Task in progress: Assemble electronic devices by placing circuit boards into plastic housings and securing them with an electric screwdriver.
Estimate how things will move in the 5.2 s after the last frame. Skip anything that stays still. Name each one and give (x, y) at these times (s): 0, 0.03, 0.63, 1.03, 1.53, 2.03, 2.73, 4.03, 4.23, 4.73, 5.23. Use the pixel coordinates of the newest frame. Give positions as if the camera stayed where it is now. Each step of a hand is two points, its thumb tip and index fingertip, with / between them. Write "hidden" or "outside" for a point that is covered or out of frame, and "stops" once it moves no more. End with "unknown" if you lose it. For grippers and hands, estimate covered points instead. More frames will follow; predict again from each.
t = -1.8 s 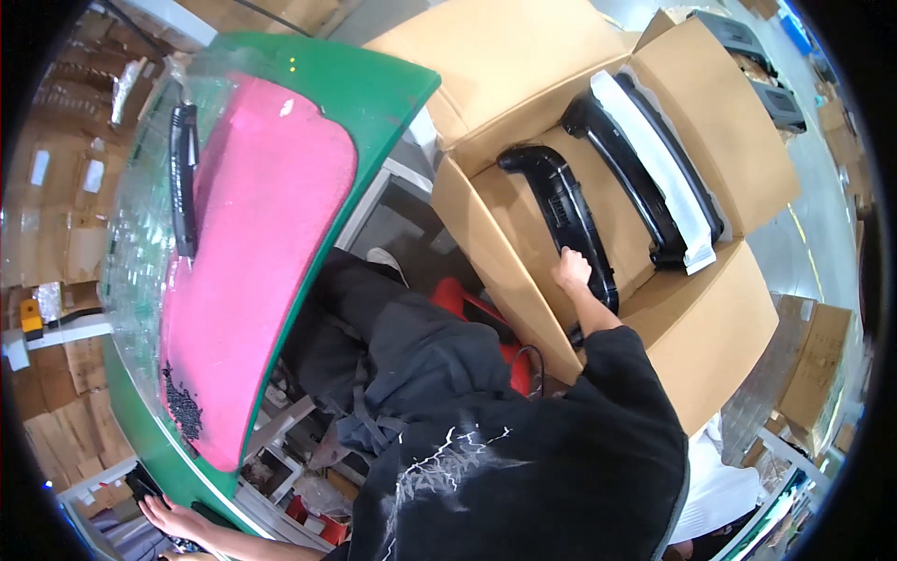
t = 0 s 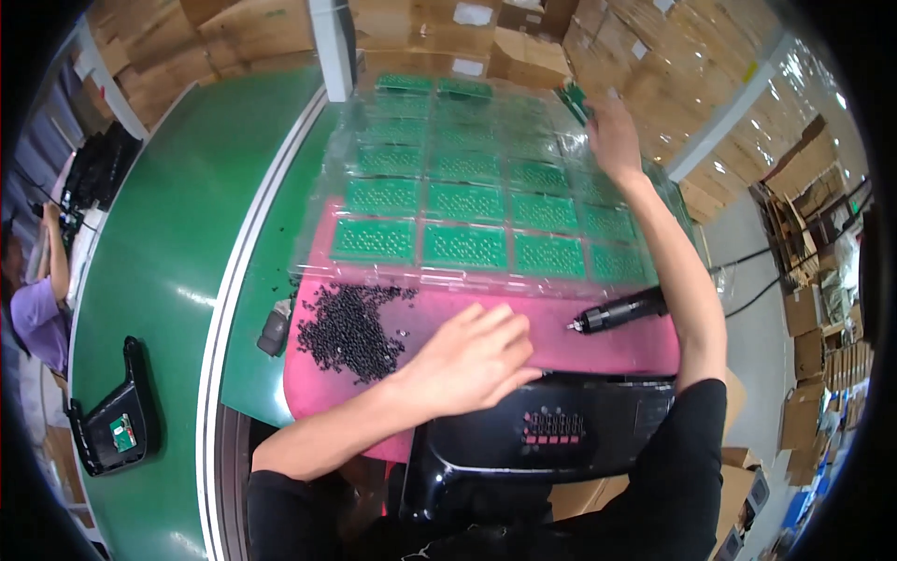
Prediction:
green circuit board: (573, 102) (574, 105) (568, 382) (525, 440) (518, 402) (510, 399) (506, 397) (491, 382) stops
black electric screwdriver: (626, 309) (626, 309) (626, 309) (626, 309) (626, 309) (626, 309) (626, 309) (593, 351) (579, 394) (596, 424) (585, 430)
left hand: (524, 375)/(516, 355) (522, 369)/(519, 346) (504, 392)/(544, 345) (471, 443)/(518, 405) (465, 423)/(490, 373) (455, 417)/(487, 372) (450, 417)/(483, 368) (469, 379)/(477, 363) (465, 375)/(475, 369) (466, 379)/(468, 372) (467, 392)/(468, 379)
right hand: (600, 135)/(590, 112) (599, 135)/(591, 114) (609, 387)/(622, 366) (552, 481)/(571, 428) (550, 432)/(563, 389) (544, 427)/(556, 387) (544, 427)/(551, 383) (540, 382)/(635, 303) (629, 420)/(605, 364) (639, 484)/(637, 423) (624, 497)/(627, 439)

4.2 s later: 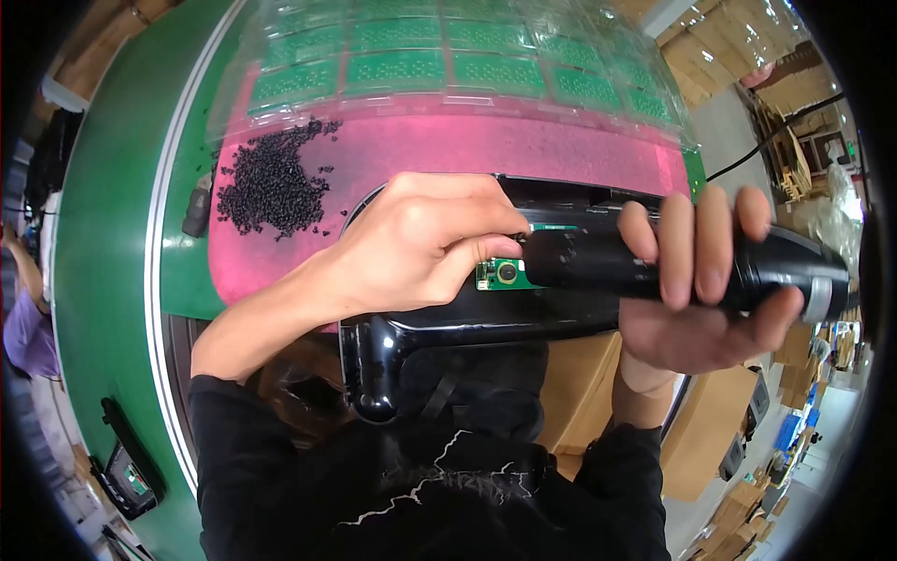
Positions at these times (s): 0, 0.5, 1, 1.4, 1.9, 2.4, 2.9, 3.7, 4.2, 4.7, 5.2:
black electric screwdriver: (680, 266) (705, 315) (695, 328) (709, 316) (702, 304) (696, 293) (699, 314) (710, 282) (706, 271) (709, 247) (701, 311)
left hand: (501, 245)/(518, 233) (500, 251)/(504, 240) (507, 271)/(506, 251) (505, 275)/(505, 260) (494, 279)/(489, 265) (484, 273)/(474, 262) (487, 275)/(488, 258) (491, 276)/(489, 263) (493, 277)/(487, 264) (493, 280)/(484, 266) (504, 276)/(512, 257)
right hand: (798, 306)/(758, 213) (807, 409)/(801, 312) (796, 432)/(798, 338) (808, 391)/(799, 308) (755, 313)/(728, 255) (731, 290)/(702, 237) (782, 367)/(759, 276) (778, 311)/(743, 230) (748, 267)/(711, 213) (747, 269)/(696, 196) (783, 418)/(783, 318)

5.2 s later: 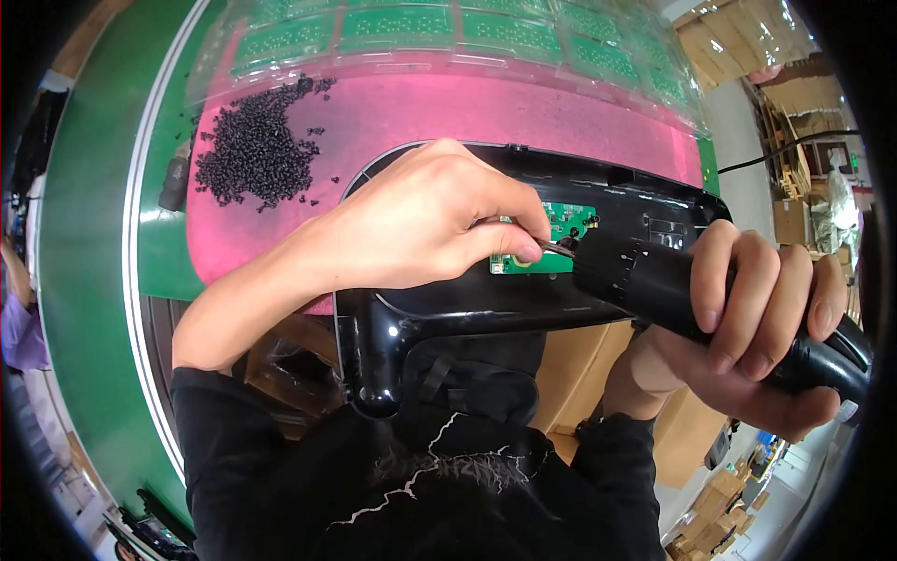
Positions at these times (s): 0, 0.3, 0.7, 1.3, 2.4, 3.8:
black electric screwdriver: (715, 303) (706, 285) (698, 235) (701, 188) (709, 341) (713, 297)
left hand: (518, 254)/(527, 234) (528, 224)/(548, 203) (516, 148)/(505, 142) (521, 162)/(517, 145) (534, 248)/(551, 195) (484, 168)/(487, 133)
right hand: (805, 429)/(816, 326) (816, 419)/(817, 284) (781, 261)/(699, 164) (702, 200)/(629, 135) (773, 454)/(767, 312) (766, 337)/(702, 234)

